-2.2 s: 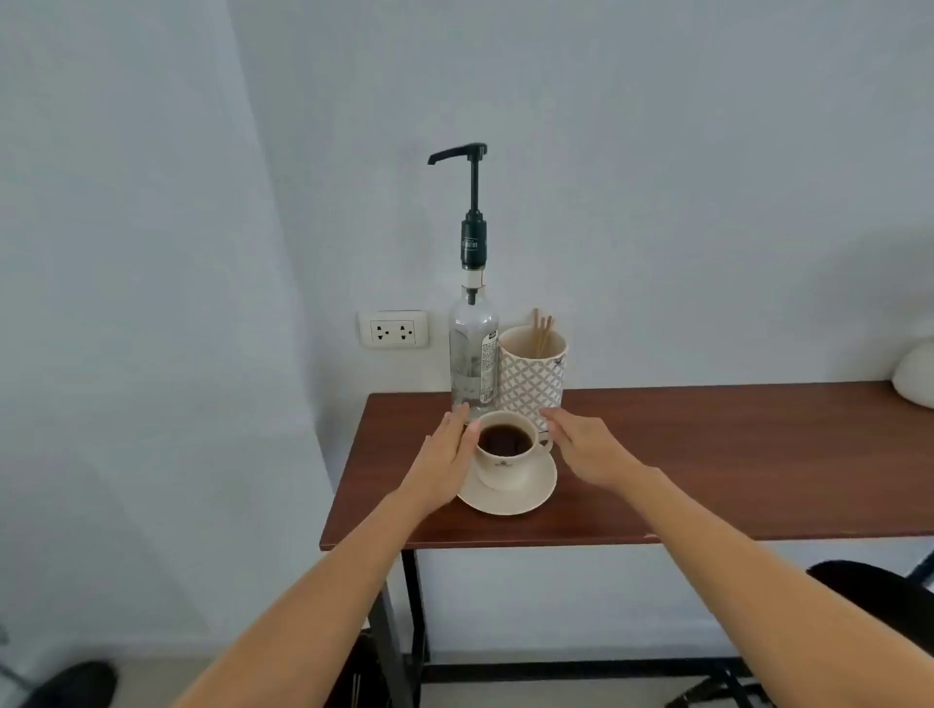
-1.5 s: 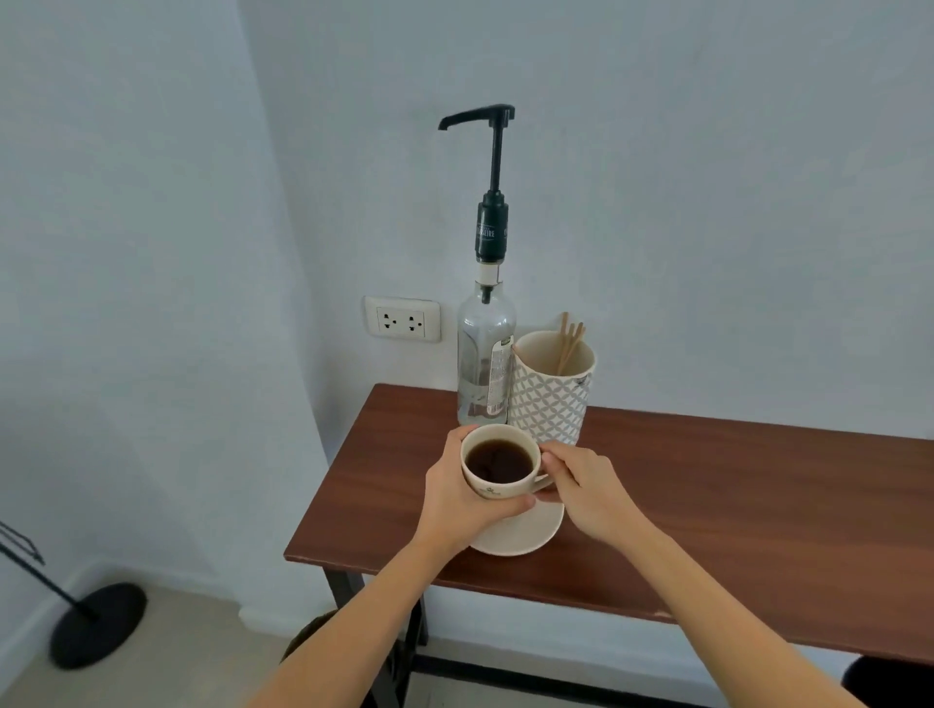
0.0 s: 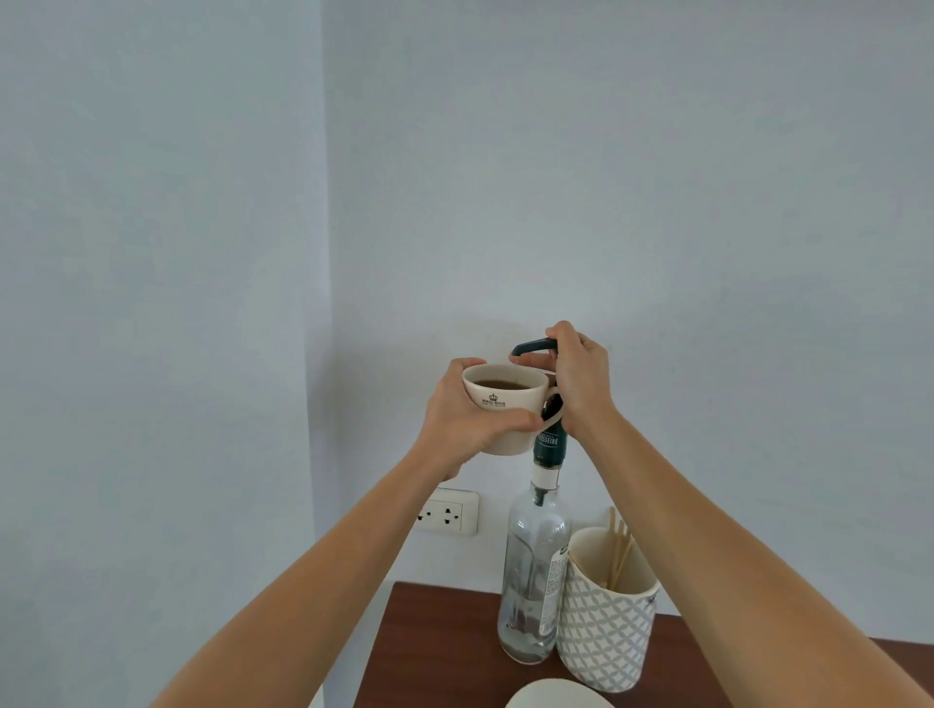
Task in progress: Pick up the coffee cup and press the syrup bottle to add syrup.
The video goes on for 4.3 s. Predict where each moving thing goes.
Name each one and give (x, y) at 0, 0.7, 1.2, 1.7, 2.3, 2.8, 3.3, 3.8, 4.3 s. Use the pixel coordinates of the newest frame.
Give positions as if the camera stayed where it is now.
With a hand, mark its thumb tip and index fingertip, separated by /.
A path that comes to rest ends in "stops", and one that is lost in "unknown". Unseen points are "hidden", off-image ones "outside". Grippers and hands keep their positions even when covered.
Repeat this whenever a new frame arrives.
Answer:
white coffee cup: (506, 404) (507, 406) (509, 402) (510, 398) (508, 400) (508, 408) (513, 410) (536, 465) (577, 661)
left hand: (544, 423)/(497, 371) (545, 422)/(497, 371) (545, 417)/(499, 366) (545, 414)/(500, 362) (546, 417)/(498, 365) (546, 426)/(499, 374) (559, 425)/(506, 372) (585, 504)/(521, 424) outside/(563, 611)
right hand: (545, 337)/(536, 351) (551, 344)/(536, 362) (546, 335)/(533, 353) (552, 337)/(539, 353) (551, 344)/(547, 364) (548, 353)/(544, 371) (589, 335)/(561, 379) (594, 427)/(552, 431) (630, 617)/(594, 596)

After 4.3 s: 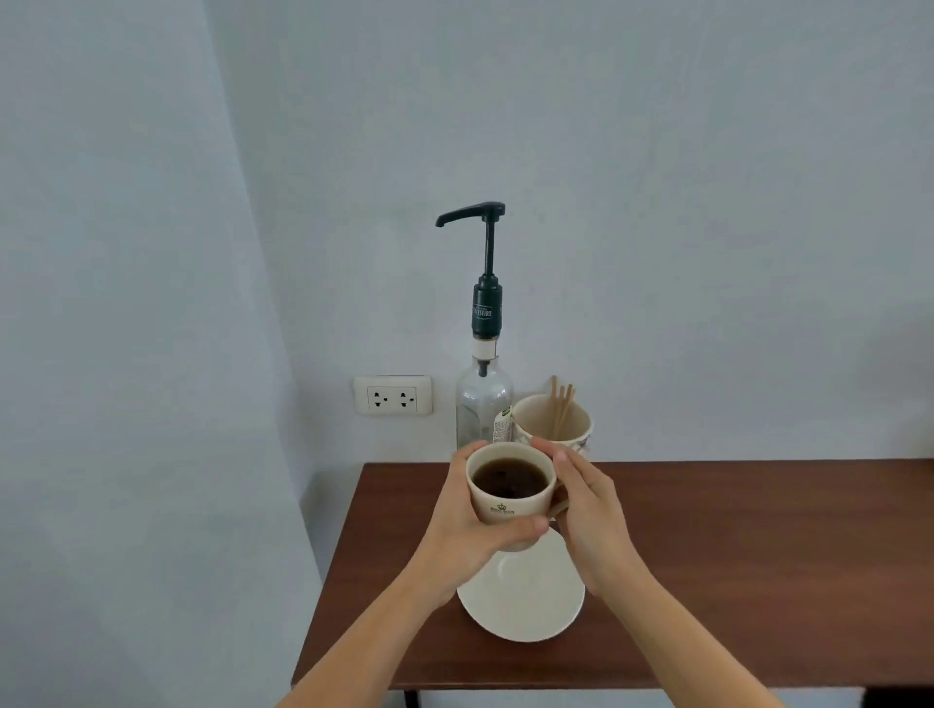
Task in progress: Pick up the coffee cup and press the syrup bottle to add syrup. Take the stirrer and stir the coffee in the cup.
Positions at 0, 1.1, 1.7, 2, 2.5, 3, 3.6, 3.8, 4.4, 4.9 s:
white coffee cup: (511, 491) (523, 565) stops
wooden stirrer: hidden hidden (567, 463) (519, 519) (540, 512) (550, 540) (557, 510) (526, 523) stops
left hand: (535, 537)/(501, 456) (565, 607)/(520, 515) stops
right hand: (557, 454)/(526, 441) (540, 442)/(552, 413) (610, 404)/(594, 431) (535, 481)/(530, 505) (544, 472)/(550, 502) (552, 485)/(558, 518) (561, 466)/(562, 495) (545, 477)/(537, 507) stops

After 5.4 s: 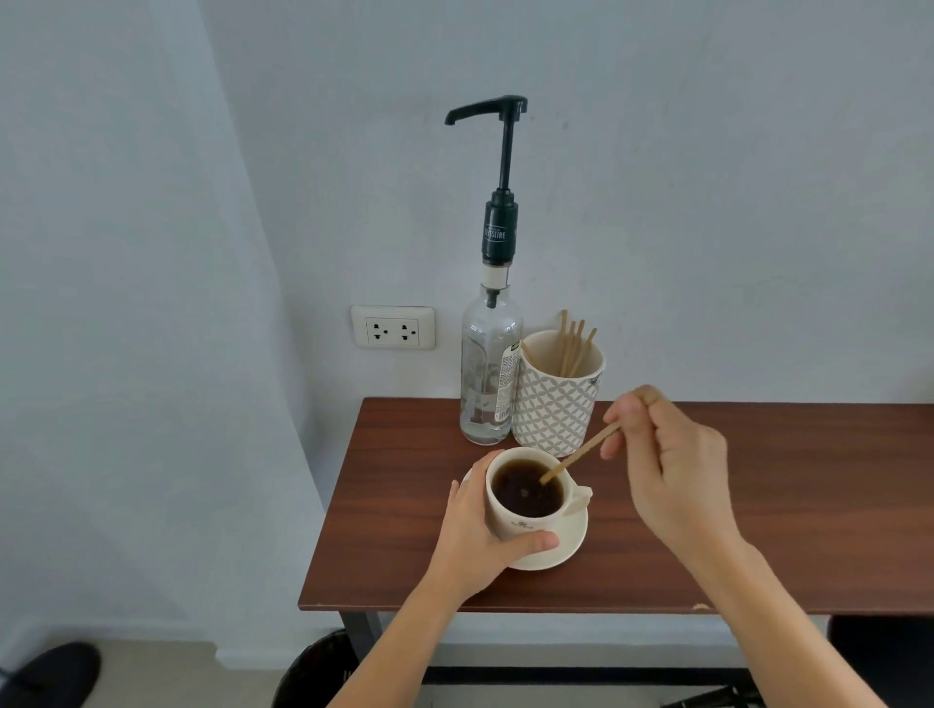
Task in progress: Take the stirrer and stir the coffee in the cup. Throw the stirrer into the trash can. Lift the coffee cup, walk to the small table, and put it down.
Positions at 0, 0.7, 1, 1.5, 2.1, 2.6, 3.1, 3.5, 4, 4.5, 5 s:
white coffee cup: (527, 495) (530, 495) (529, 492) (529, 492) (529, 492) (529, 492) (529, 492) (529, 492) (524, 488) (525, 515) (529, 546)
white saucer: (530, 518) (530, 518) (530, 518) (530, 518) (530, 518) (530, 518) (530, 518) (530, 518) (522, 517) (522, 546) (523, 577)
wooden stirrer: (588, 447) (623, 437) (591, 430) (198, 553) hidden hidden hidden hidden hidden hidden hidden
left hand: (564, 536)/(530, 453) (564, 544)/(528, 451) (417, 487)/(395, 434) (203, 474)/(184, 443) (215, 479)/(196, 445) (292, 448)/(281, 405) (526, 516)/(489, 429) (526, 501)/(505, 434) (521, 548)/(489, 459) (510, 586)/(498, 484) (505, 622)/(506, 509)
right hand: (635, 397)/(610, 421) (679, 397)/(640, 420) (682, 410)/(646, 422) (229, 544)/(220, 552) (275, 585)/(286, 576) (325, 481)/(328, 483) (556, 505)/(566, 456) (550, 494)/(555, 456) (569, 525)/(574, 504) (560, 564)/(584, 533) (542, 613)/(584, 553)

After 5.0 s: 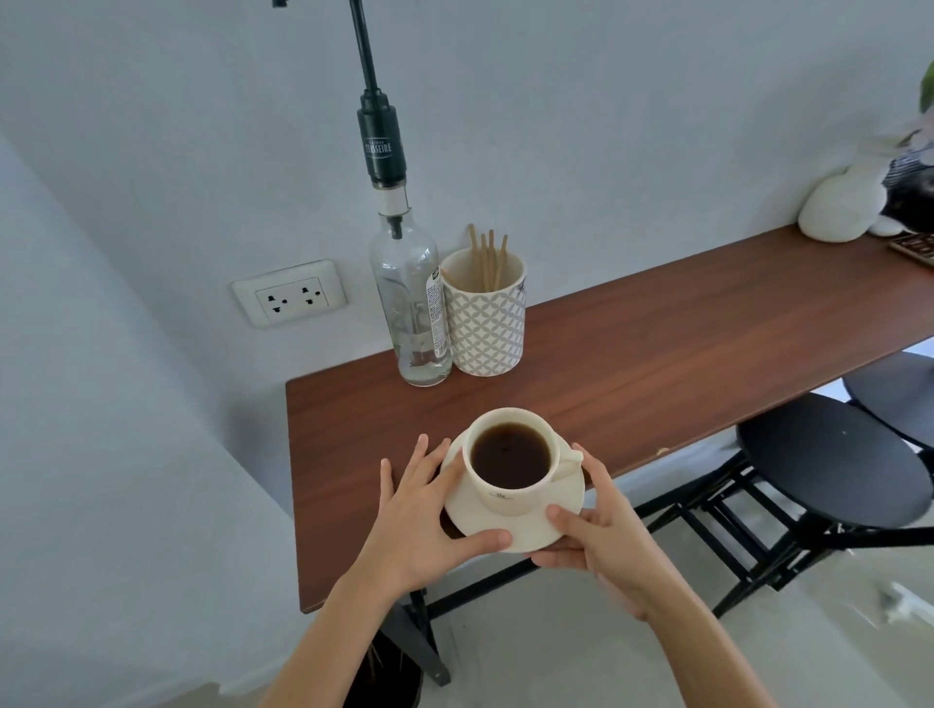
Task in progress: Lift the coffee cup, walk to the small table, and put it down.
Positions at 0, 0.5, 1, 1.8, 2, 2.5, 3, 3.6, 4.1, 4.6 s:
white coffee cup: (511, 461) (525, 478) (462, 602) hidden hidden hidden hidden hidden hidden hidden
white saucer: (512, 491) (527, 506) (479, 628) hidden hidden hidden hidden hidden hidden hidden
left hand: (513, 535)/(477, 437) (511, 538)/(460, 458) outside/(373, 642) unknown
right hand: (541, 513)/(559, 447) (564, 526)/(564, 453) (544, 630)/(490, 531) unknown

